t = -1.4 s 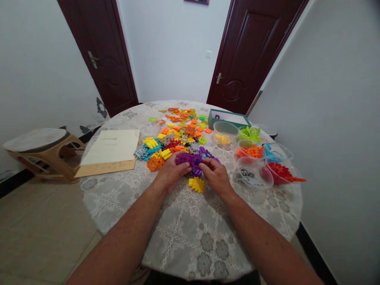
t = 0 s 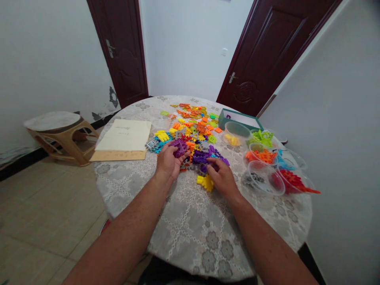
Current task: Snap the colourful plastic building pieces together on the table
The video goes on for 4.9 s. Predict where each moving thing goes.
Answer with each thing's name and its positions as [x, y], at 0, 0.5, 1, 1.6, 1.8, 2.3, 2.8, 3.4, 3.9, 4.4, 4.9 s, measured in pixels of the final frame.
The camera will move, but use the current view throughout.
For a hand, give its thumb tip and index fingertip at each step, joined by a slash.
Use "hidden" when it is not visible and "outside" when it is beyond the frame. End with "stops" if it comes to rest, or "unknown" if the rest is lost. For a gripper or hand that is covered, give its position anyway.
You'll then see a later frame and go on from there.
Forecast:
stack of purple square pieces: [179, 148] [181, 149] [180, 146] [176, 145] [177, 145] [181, 148] [190, 152] [176, 143] [180, 151] [180, 147] [181, 145]
dark purple toothed square: hidden [206, 167] [206, 167] [206, 167] [206, 167] [213, 161] [194, 156] [177, 143] [180, 151] [181, 147] [181, 145]
small grey piece: hidden [221, 157] [263, 164] hidden hidden hidden hidden hidden hidden hidden hidden
small grey piece: hidden hidden hidden hidden hidden hidden hidden [186, 165] [212, 160] hidden hidden
left hand: [179, 149]/[176, 141] [180, 147]/[180, 141] [171, 139]/[178, 139] [164, 136]/[174, 137] [165, 136]/[175, 137] [176, 139]/[181, 140] [195, 155]/[194, 144] [174, 138]/[171, 135] [180, 143]/[176, 139] [182, 145]/[177, 136] [179, 141]/[178, 138]
right hand: [208, 166]/[206, 160] [228, 157]/[225, 155] [272, 168]/[265, 165] [228, 169]/[224, 164] [203, 172]/[205, 165] [222, 159]/[218, 161] [200, 156]/[199, 160] [188, 171]/[188, 168] [217, 164]/[214, 160] [256, 170]/[255, 167] [213, 186]/[211, 174]

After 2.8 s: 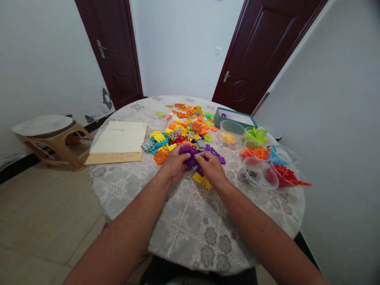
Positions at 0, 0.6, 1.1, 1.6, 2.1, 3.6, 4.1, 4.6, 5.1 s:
stack of purple square pieces: [186, 152] [170, 143] [177, 150] [177, 148] [177, 146] [183, 148] [185, 148] [186, 149] [199, 157]
solid yellow toothed square: [206, 183] [206, 183] [206, 183] [206, 183] [212, 181] [211, 175] [236, 129] [231, 138] hidden
yellow ribbed piece: [197, 178] [197, 178] [197, 178] [197, 178] [197, 178] [209, 175] [235, 131] hidden hidden
dark purple toothed square: [191, 155] [173, 143] [177, 151] [177, 147] [178, 145] [182, 149] [184, 151] [185, 151] [197, 158]
small grey piece: hidden [183, 165] [208, 158] hidden hidden hidden hidden hidden hidden
left hand: [192, 154]/[190, 143] [170, 139]/[167, 136] [176, 143]/[172, 139] [178, 145]/[173, 136] [175, 141]/[174, 138] [182, 152]/[181, 140] [184, 156]/[184, 141] [186, 155]/[185, 142] [198, 160]/[198, 145]
right hand: [197, 155]/[196, 159] [186, 171]/[185, 168] [213, 162]/[211, 159] [251, 166]/[250, 163] [211, 184]/[208, 172] [208, 179]/[209, 179] [232, 127]/[236, 129] [233, 124]/[234, 124] [197, 165]/[193, 151]

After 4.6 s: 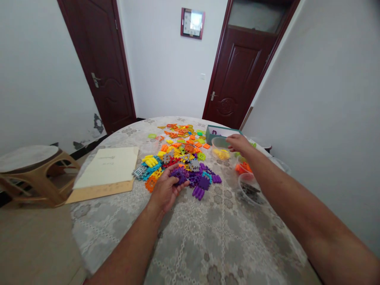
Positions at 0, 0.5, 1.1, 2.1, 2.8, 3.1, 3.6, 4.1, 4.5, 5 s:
stack of purple square pieces: [179, 176] [192, 184] [202, 187] [217, 131] hidden hidden hidden hidden hidden hidden
dark purple toothed square: [179, 176] [192, 183] [200, 184] hidden hidden hidden hidden hidden hidden hidden
left hand: [181, 180]/[179, 165] [192, 185]/[191, 168] [197, 184]/[200, 175] [194, 189]/[198, 187] [194, 192]/[196, 189] [197, 196]/[197, 189] [198, 200]/[198, 186] [198, 194]/[199, 190] [199, 190]/[197, 188] [197, 184]/[194, 185]
right hand: [224, 141]/[225, 141] [192, 190]/[187, 175] [200, 192]/[199, 186] unknown

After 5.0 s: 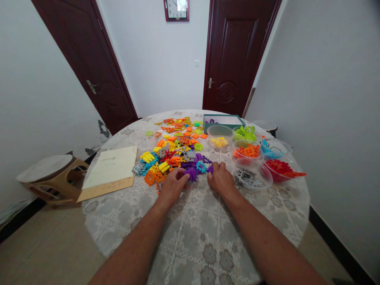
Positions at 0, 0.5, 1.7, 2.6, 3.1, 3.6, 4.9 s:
bunch of purple ribbed and flat pieces: [192, 173] [196, 173] [196, 175] [217, 150] [219, 118] [211, 122] [211, 122]
left hand: [190, 174]/[188, 175] [190, 172]/[188, 172] [188, 177]/[187, 171] [193, 180]/[196, 184] [193, 181]/[197, 184] [194, 181]/[197, 184] [190, 179]/[193, 177]
right hand: [211, 173]/[213, 168] [198, 180]/[196, 166] [199, 174]/[195, 172] [210, 149]/[213, 152] [212, 116]/[216, 116] unknown

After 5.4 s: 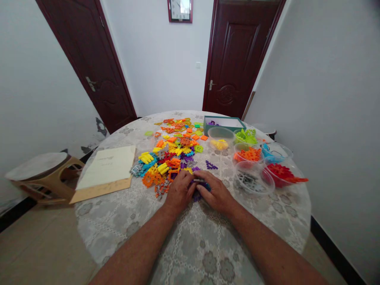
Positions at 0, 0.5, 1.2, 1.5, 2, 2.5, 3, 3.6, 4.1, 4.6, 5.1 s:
bunch of grey lattice pieces: [199, 181] [197, 177] [171, 168] [173, 167] [178, 166] [178, 168] [182, 171] [186, 172] [189, 172] [194, 175] [256, 159]
left hand: [195, 183]/[199, 179] [194, 180]/[195, 181] [167, 165]/[166, 165] [171, 164]/[170, 164] [175, 170]/[173, 166] [178, 170]/[176, 167] [184, 171]/[182, 166] [193, 177]/[188, 168] [196, 176]/[194, 166] [190, 177]/[190, 167] [186, 178]/[189, 172]
right hand: [200, 187]/[193, 174] [200, 185]/[197, 169] [194, 163]/[193, 160] [197, 164]/[193, 161] [197, 165]/[193, 161] [194, 169]/[193, 167] [198, 173]/[198, 172] [198, 183]/[195, 178] [195, 181]/[192, 173] [194, 183]/[192, 169] [260, 165]/[254, 157]

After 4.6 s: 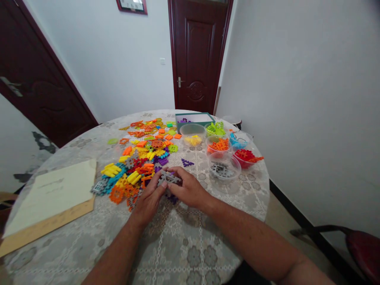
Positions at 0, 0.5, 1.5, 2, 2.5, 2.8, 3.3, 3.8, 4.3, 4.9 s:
bunch of grey lattice pieces: [169, 178] [224, 150] [220, 167] stops
blue toothed ring: [193, 185] [193, 185] [191, 184] [195, 169] [233, 141] stops
yellow lattice square: [165, 178] [165, 178] [165, 176] [163, 179] [164, 178] [163, 178] [168, 177] [172, 178] [194, 125] [194, 139]
left hand: [164, 181]/[164, 171] [161, 183]/[164, 176] [162, 188]/[166, 180] [162, 186]/[164, 179] [160, 187]/[164, 176] [160, 186]/[162, 172] [162, 180]/[162, 172] [166, 183]/[167, 174] [160, 185]/[163, 180] [162, 191]/[168, 183]
right hand: [169, 186]/[165, 173] [227, 154]/[222, 148] [194, 188]/[189, 188] [199, 168]/[194, 163] [245, 133]/[242, 132] [219, 142]/[214, 140] [176, 175]/[172, 177] [176, 180]/[175, 174] [199, 125]/[196, 121] [180, 185]/[177, 177]

